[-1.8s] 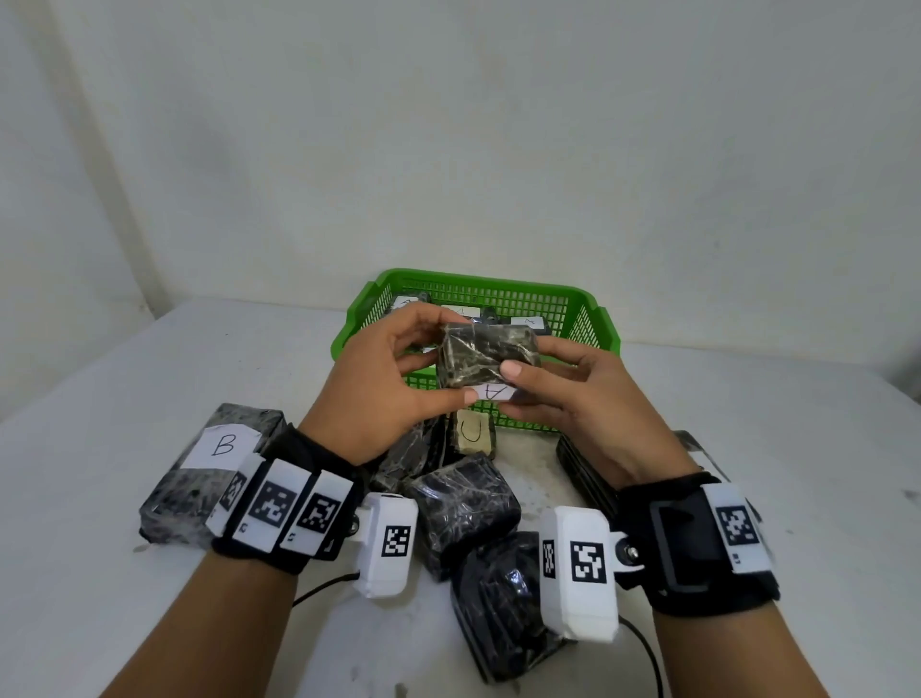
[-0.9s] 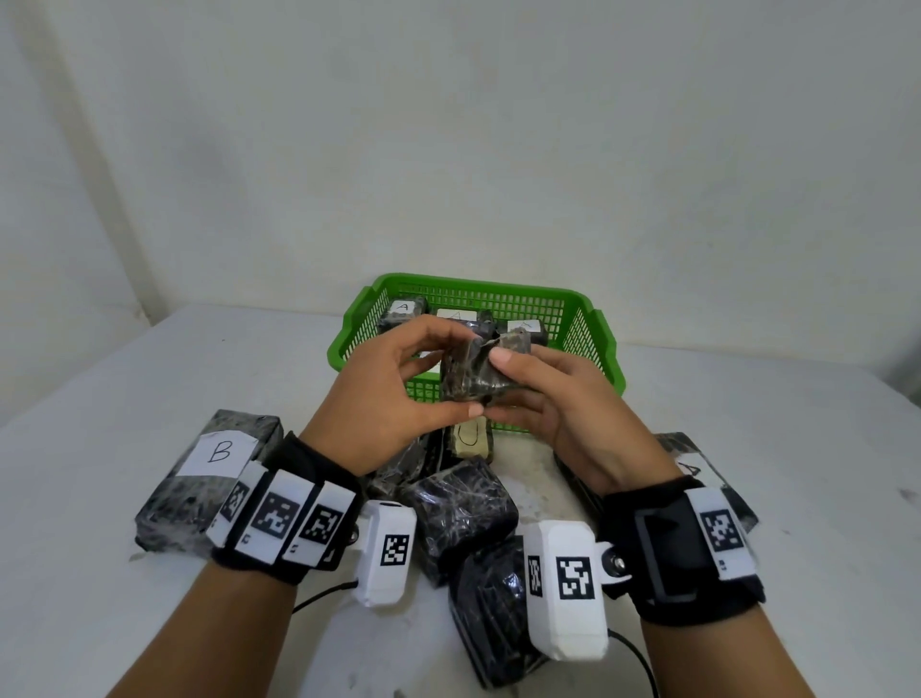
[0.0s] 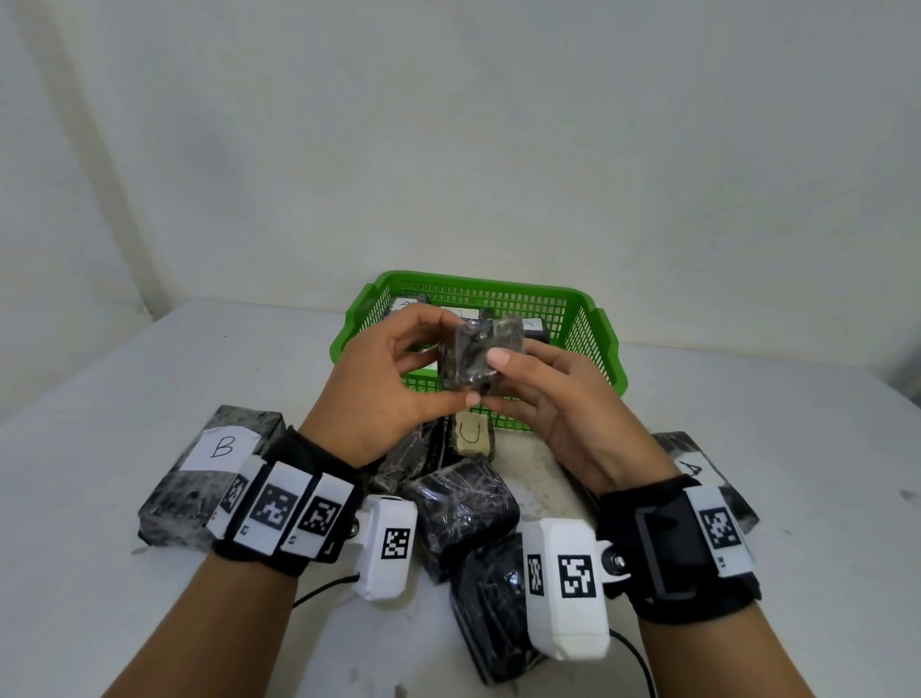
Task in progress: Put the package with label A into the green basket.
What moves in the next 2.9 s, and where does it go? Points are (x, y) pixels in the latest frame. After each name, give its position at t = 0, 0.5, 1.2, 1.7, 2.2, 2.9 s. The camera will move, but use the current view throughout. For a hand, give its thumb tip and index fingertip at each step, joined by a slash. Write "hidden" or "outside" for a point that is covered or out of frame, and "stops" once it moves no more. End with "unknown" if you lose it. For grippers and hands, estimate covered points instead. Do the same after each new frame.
small dark wrapped package with A label: (481, 353) (489, 369) (482, 341) (485, 373) (473, 363) (450, 354)
left hand: (479, 404)/(461, 335) (484, 414)/(474, 345) (489, 364)/(463, 298) (491, 415)/(485, 324) (482, 407)/(480, 331) (453, 367)/(455, 301)
right hand: (488, 358)/(477, 350) (483, 364)/(480, 354) (504, 389)/(509, 315) (501, 359)/(488, 356) (492, 368)/(476, 367) (494, 370)/(477, 355)

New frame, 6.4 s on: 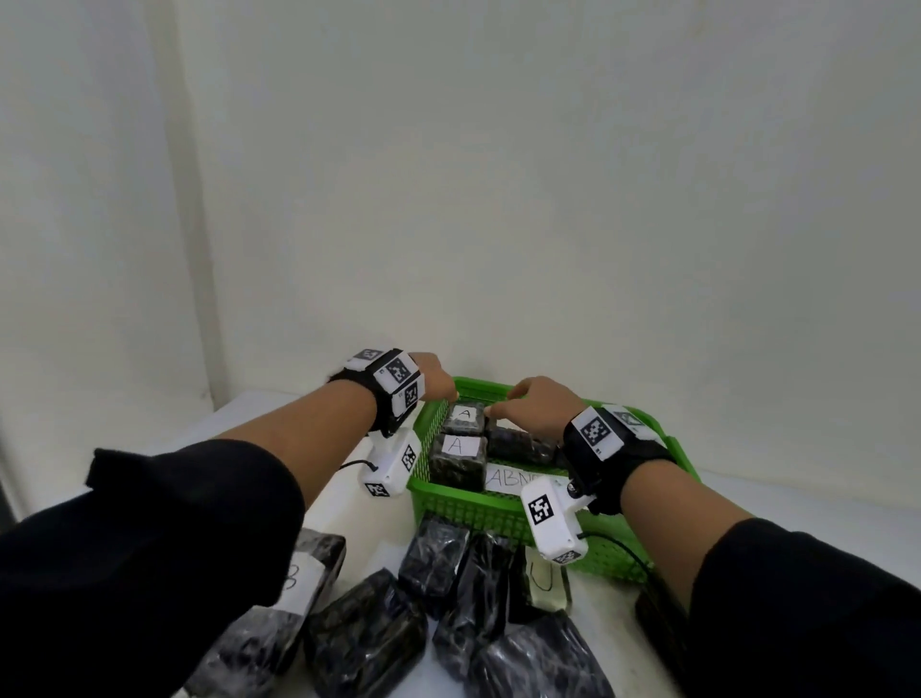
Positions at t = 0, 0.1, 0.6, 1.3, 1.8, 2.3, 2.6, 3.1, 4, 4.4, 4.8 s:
dark wrapped package with red A label: (366, 633) (366, 633) (366, 633) (384, 616) (383, 559) (494, 469) (553, 489) (569, 515) (565, 520) (573, 535) (580, 524)
left hand: (456, 395)/(430, 389) (463, 392)/(436, 375) (447, 462)/(434, 408) outside/(333, 645) (371, 607)/(354, 565) (486, 493)/(476, 462) (554, 498)/(542, 482) (573, 532)/(561, 506) (577, 530)/(559, 516) (583, 556)/(566, 507) (587, 596)/(572, 489)
right hand: (487, 410)/(510, 412) (487, 412)/(512, 393) (464, 473)/(496, 395) (411, 666)/(375, 566) (390, 598)/(386, 514) (502, 492)/(507, 457) (578, 501)/(569, 486) (600, 541)/(589, 508) (598, 572)/(586, 520) (605, 549)/(599, 508) (622, 553)/(587, 536)

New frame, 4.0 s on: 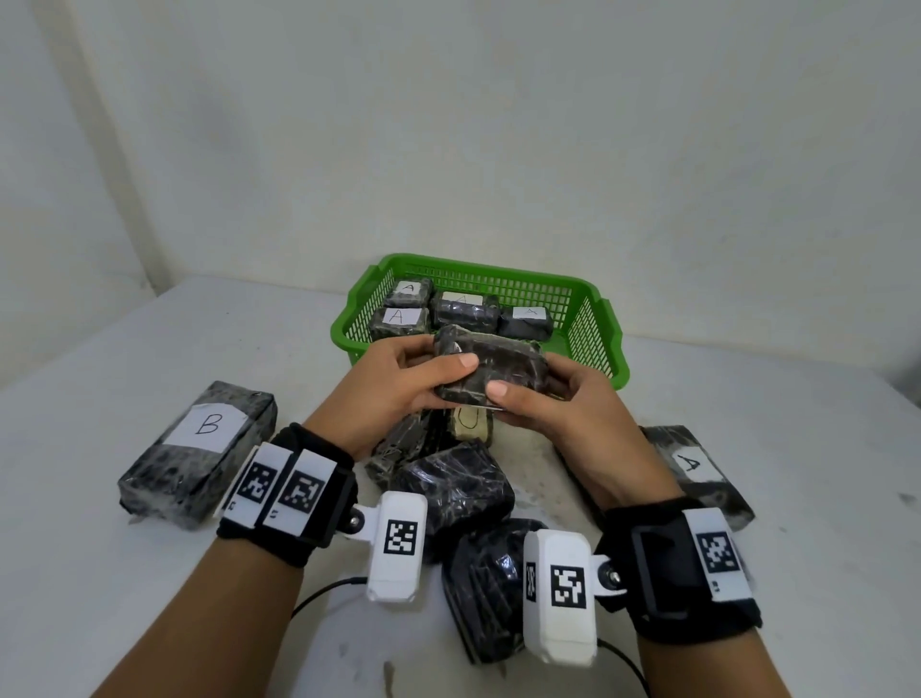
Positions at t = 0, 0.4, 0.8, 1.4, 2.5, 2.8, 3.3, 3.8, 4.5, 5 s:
dark wrapped package with red A label: (489, 368) (496, 380) (502, 370) (509, 387) (501, 360) (500, 381) (506, 384) (502, 367) (508, 390) (507, 377)
left hand: (480, 360)/(475, 358) (486, 382)/(479, 348) (487, 415)/(482, 329) (485, 366)/(487, 357) (490, 399)/(482, 321) (488, 382)/(482, 332) (496, 380)/(485, 347) (495, 405)/(475, 325) (484, 381)/(489, 357) (477, 389)/(482, 347)
right hand: (496, 393)/(498, 359) (503, 374)/(511, 349) (520, 377)/(500, 374) (508, 393)/(510, 365) (532, 374)/(519, 359) (512, 386)/(516, 351) (511, 401)/(521, 349) (523, 377)/(514, 354) (521, 377)/(516, 360) (522, 377)/(528, 343)

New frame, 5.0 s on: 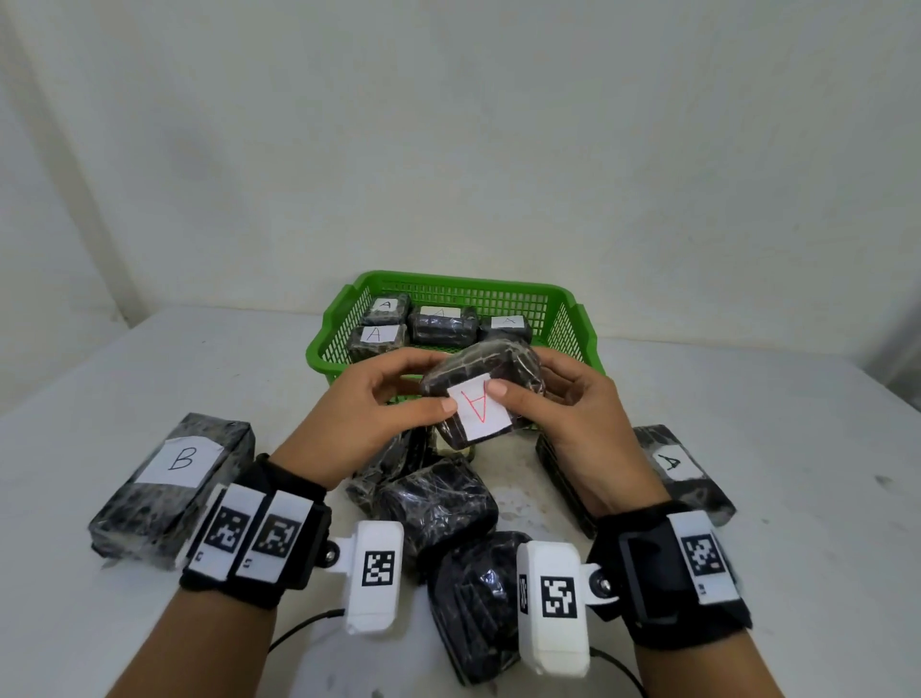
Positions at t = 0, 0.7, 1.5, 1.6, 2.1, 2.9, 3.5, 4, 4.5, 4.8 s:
dark wrapped package with red A label: (484, 390) (493, 380) (472, 391) (473, 391) (484, 395) (471, 397) (475, 386) (469, 383) (435, 325) (424, 330)
left hand: (451, 405)/(454, 362) (472, 420)/(459, 335) (460, 396)/(463, 365) (464, 401)/(465, 366) (482, 415)/(473, 340) (471, 401)/(460, 346) (472, 409)/(450, 330) (448, 355)/(448, 324) (386, 286)/(406, 299) (339, 300)/(325, 293)
right hand: (495, 390)/(500, 355) (501, 382)/(483, 369) (478, 394)/(480, 359) (474, 395)/(483, 360) (483, 395)/(487, 374) (488, 392)/(492, 345) (487, 402)/(503, 331) (500, 379)/(481, 370) (471, 313)/(455, 323) (449, 313)/(447, 325)

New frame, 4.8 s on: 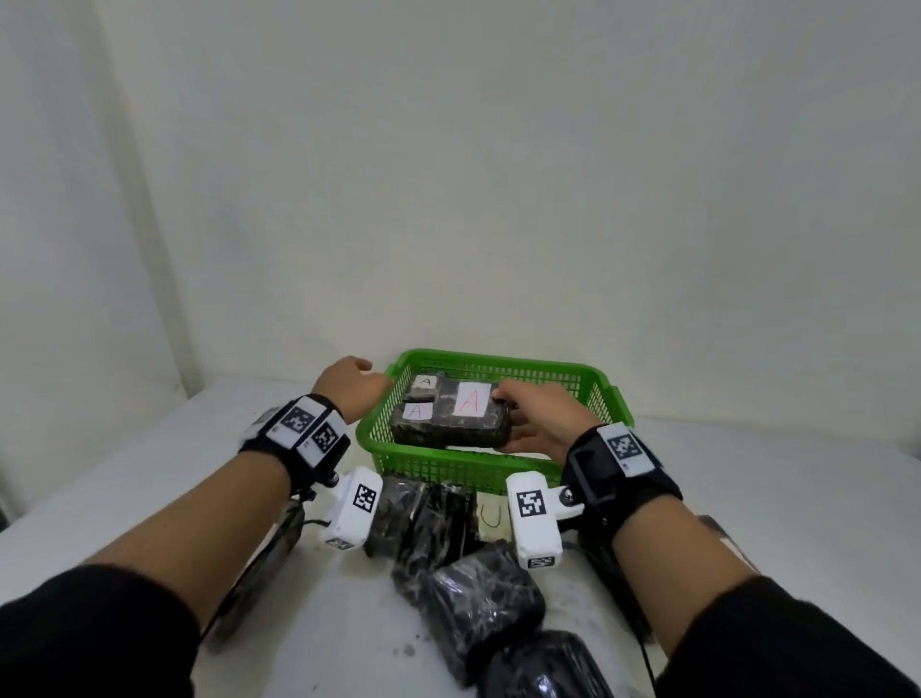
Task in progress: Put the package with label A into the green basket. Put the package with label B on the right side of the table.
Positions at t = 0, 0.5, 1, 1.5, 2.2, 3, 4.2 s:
dark wrapped package with red A label: (469, 413) (427, 440) (416, 438) (408, 438) stops
long dark wrapped package with B label: (259, 571) (259, 571) (259, 571) (259, 571) (259, 571) (226, 552) (503, 431)
left hand: (389, 382)/(375, 374) (386, 407)/(388, 417) (384, 411)/(383, 417) (397, 398)/(366, 416) (320, 478)/(282, 437) (242, 599)/(218, 569) (488, 420)/(481, 419)
right hand: (493, 397)/(489, 407) (442, 430)/(455, 439) (426, 435)/(451, 438) (447, 411)/(464, 409) (347, 487)/(371, 401) (276, 553)/(260, 478) (529, 433)/(525, 409)

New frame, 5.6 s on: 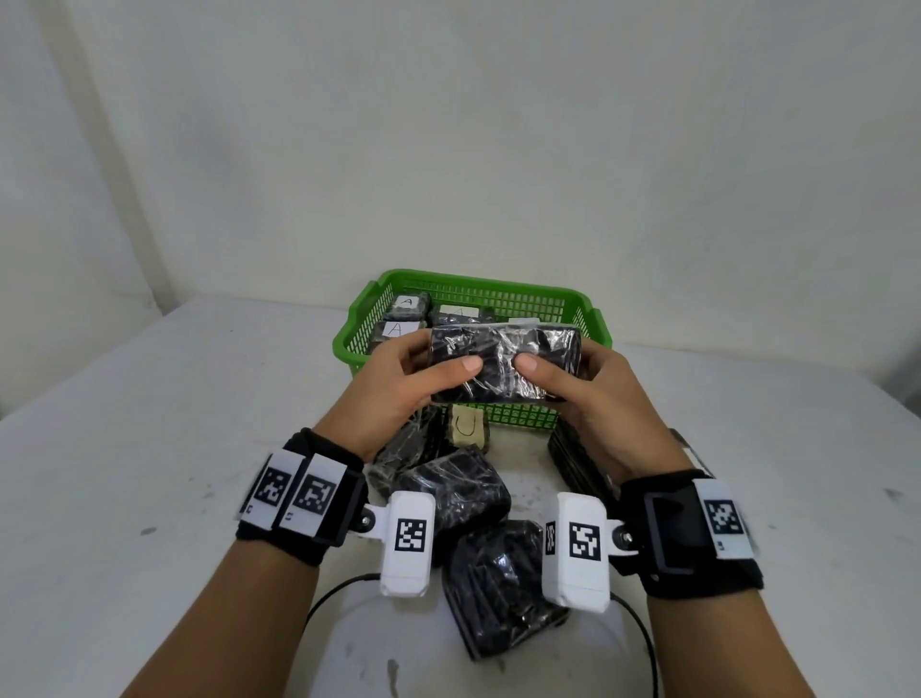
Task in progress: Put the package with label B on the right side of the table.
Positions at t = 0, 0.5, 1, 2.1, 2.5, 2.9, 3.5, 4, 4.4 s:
long dark wrapped package with B label: (505, 363) (508, 360) (505, 380) (496, 360) (496, 371) (504, 371) (504, 376) (499, 380) (512, 375)
left hand: (478, 366)/(478, 343) (490, 410)/(472, 320) (479, 363)/(464, 341) (476, 366)/(467, 331) (473, 372)/(466, 339) (478, 386)/(471, 336) (495, 396)/(477, 325) (480, 374)/(471, 342) (473, 401)/(470, 342)
right hand: (522, 365)/(518, 339) (539, 350)/(524, 349) (518, 371)/(524, 343) (532, 371)/(544, 346) (512, 388)/(518, 352) (531, 365)/(529, 337) (530, 367)/(544, 329) (529, 383)/(538, 338) (549, 367)/(549, 313)

